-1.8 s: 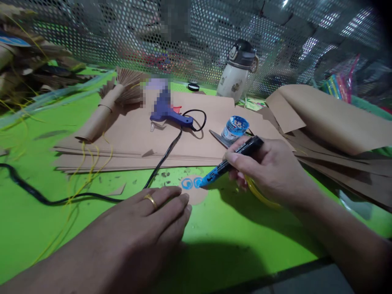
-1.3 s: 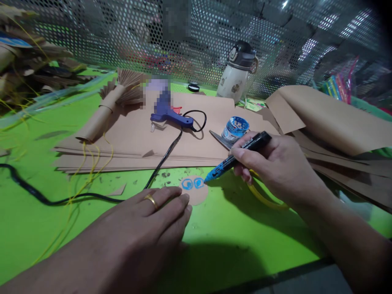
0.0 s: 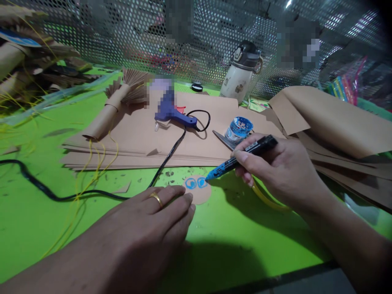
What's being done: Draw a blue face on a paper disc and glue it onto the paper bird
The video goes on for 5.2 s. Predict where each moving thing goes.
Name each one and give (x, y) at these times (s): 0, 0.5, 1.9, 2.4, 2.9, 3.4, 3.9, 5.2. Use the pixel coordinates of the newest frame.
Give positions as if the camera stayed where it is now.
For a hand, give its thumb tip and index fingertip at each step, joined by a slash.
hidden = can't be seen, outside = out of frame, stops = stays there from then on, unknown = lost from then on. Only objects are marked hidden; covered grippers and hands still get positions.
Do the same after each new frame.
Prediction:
black marker with blue tip: (241, 159) (241, 162) (242, 161) (245, 153) (232, 160) (242, 153) (231, 163) (226, 169)
left hand: (182, 224)/(198, 212) (184, 226)/(197, 212) (185, 226)/(195, 213) (188, 226)/(192, 211) (189, 231)/(191, 216) (189, 233)/(190, 215) (188, 233)/(190, 217) (188, 233)/(192, 218)
right hand: (235, 156)/(242, 165) (233, 159)/(240, 167) (234, 158)/(240, 165) (238, 146)/(242, 155) (227, 159)/(228, 158) (237, 146)/(242, 155) (225, 161)/(226, 159) (222, 172)/(220, 171)

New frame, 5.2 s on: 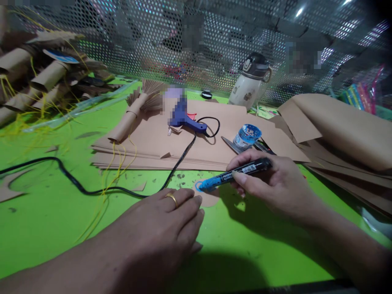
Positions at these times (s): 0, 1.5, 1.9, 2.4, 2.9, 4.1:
black marker with blue tip: (236, 174) (238, 171) (240, 172) (304, 118) (298, 115) (243, 167)
right hand: (232, 177)/(229, 175) (236, 172)/(233, 171) (238, 173)/(234, 173) (309, 111)/(303, 113) (307, 97)/(298, 115) (245, 156)/(243, 166)

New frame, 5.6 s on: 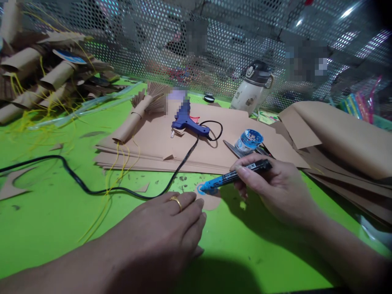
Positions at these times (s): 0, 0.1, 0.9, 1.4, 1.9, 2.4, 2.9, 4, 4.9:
black marker with blue tip: (236, 175) (238, 174) (238, 173) (239, 174) (238, 173) (240, 174) (241, 175) (245, 171) (248, 168)
right hand: (234, 170)/(235, 181) (235, 169)/(235, 180) (236, 169)/(237, 181) (235, 169)/(236, 178) (236, 169)/(236, 178) (238, 166)/(239, 178) (237, 166)/(239, 176) (242, 161)/(247, 174) (245, 159)/(250, 173)

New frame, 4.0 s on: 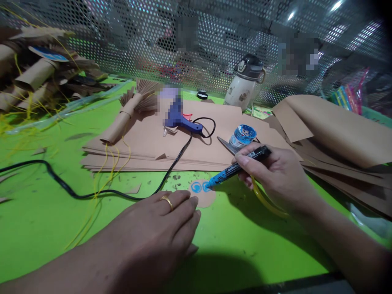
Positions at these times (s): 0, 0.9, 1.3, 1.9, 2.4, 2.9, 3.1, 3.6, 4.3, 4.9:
black marker with blue tip: (238, 167) (240, 164) (246, 162) (243, 163) (236, 165) (239, 164) (236, 165) (240, 164) (227, 172) (229, 171)
right hand: (234, 157)/(239, 170) (236, 155)/(242, 169) (243, 151)/(249, 164) (237, 152)/(244, 163) (232, 155)/(235, 167) (236, 154)/(239, 167) (233, 157)/(235, 167) (237, 154)/(241, 167) (224, 170)/(224, 172) (226, 167)/(227, 172)

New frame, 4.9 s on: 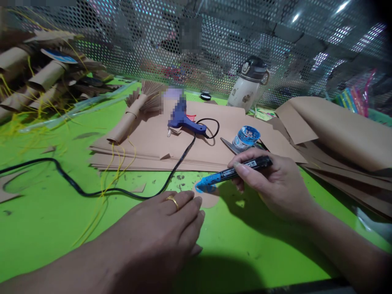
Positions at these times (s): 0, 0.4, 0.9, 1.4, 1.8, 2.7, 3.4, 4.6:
black marker with blue tip: (234, 171) (232, 170) (249, 165) (246, 166) (247, 166) (246, 166) (244, 166) (239, 169)
right hand: (231, 168)/(232, 173) (230, 168)/(231, 173) (245, 156)/(247, 165) (243, 159)/(245, 169) (243, 158)/(246, 167) (242, 156)/(246, 166) (242, 155)/(245, 163) (235, 161)/(235, 171)

